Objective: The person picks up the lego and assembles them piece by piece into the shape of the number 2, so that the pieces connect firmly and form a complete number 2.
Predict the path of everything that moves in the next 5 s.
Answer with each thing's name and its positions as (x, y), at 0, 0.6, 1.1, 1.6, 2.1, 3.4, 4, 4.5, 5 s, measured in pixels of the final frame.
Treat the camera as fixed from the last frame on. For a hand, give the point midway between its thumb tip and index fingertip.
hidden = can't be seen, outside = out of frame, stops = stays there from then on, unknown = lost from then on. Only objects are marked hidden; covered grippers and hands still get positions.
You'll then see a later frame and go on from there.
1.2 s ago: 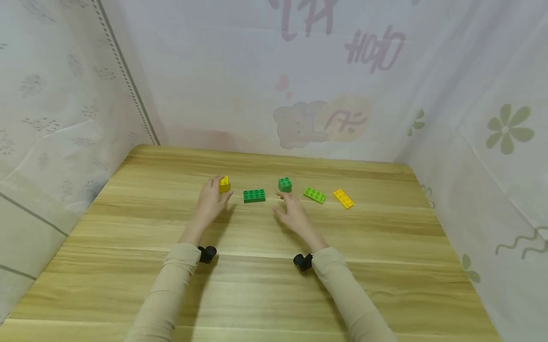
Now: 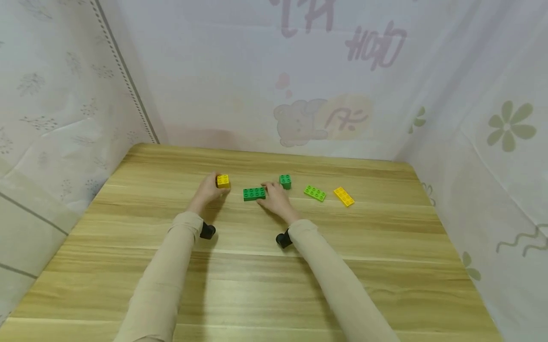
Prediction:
yellow square lego brick: (223, 181) (223, 182) (224, 182) (228, 176) (237, 171) (257, 174) (261, 180) (265, 183) (272, 190)
long dark green lego brick: (254, 194) (255, 195) (263, 197) (276, 194) (284, 194) (285, 208) stops
left hand: (217, 183) (216, 185) (217, 184) (223, 178) (232, 173) (252, 177) (257, 183) (261, 186) (267, 194)
right hand: (251, 192) (252, 195) (260, 198) (273, 195) (283, 194) (283, 209) stops

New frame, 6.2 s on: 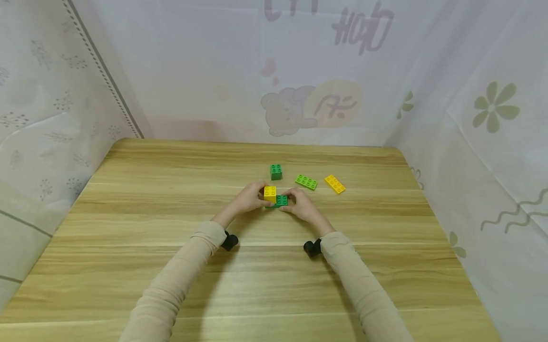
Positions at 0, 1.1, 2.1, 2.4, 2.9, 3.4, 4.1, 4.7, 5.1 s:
lime green flat lego plate: (307, 181) (307, 181) (307, 181) (306, 182) (306, 183) (306, 182) (311, 172) (302, 166) (298, 165)
right hand: (274, 202) (274, 202) (297, 190) (303, 184) (301, 183) (301, 183) (306, 173) (296, 167) (292, 167)

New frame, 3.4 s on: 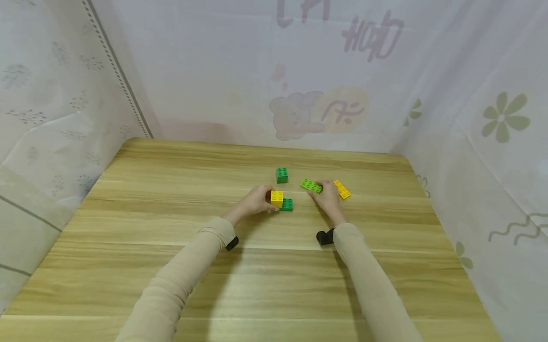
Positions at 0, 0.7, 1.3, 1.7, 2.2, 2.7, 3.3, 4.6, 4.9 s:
lime green flat lego plate: (312, 186) (317, 176) (308, 170) (304, 169) (292, 178) (287, 187) (283, 194) stops
right hand: (306, 187) (311, 177) (302, 171) (298, 170) (286, 179) (280, 188) (277, 194) stops

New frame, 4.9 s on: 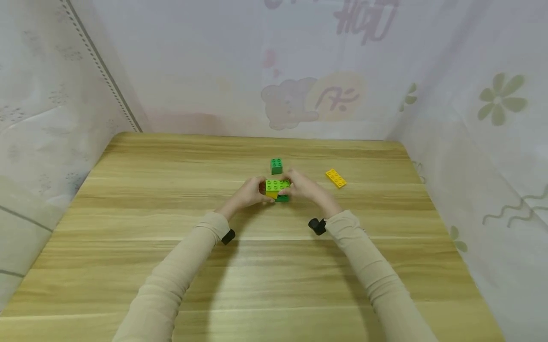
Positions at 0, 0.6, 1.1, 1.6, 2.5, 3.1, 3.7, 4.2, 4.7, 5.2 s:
right hand: (271, 189) (272, 186) (276, 186) (277, 186) (277, 187) (278, 187) (278, 187) (278, 186) (283, 184) (276, 169)

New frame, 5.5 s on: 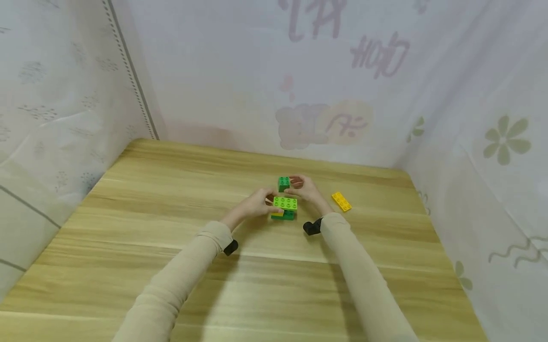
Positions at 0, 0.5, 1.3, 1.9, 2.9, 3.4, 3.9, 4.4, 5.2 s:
green square lego brick: (284, 183) (284, 183) (295, 179) (307, 177) (306, 182) (303, 187) (300, 192) (297, 193) (295, 197)
right hand: (281, 183) (276, 182) (285, 181) (298, 177) (297, 183) (294, 189) (290, 194) (286, 195) (285, 198)

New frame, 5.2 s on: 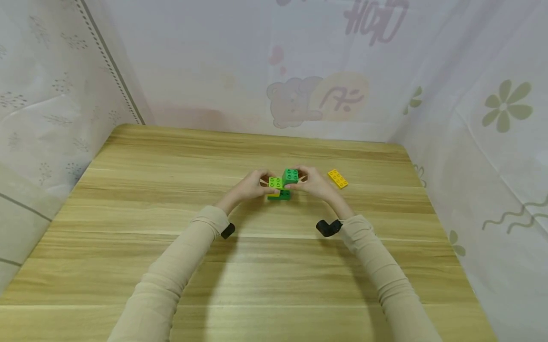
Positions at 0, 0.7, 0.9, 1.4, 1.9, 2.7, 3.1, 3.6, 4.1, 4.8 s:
right hand: (280, 179) (280, 179) (280, 180) (279, 181) (279, 179) (279, 181) (278, 182) (278, 182) (297, 183) (331, 180)

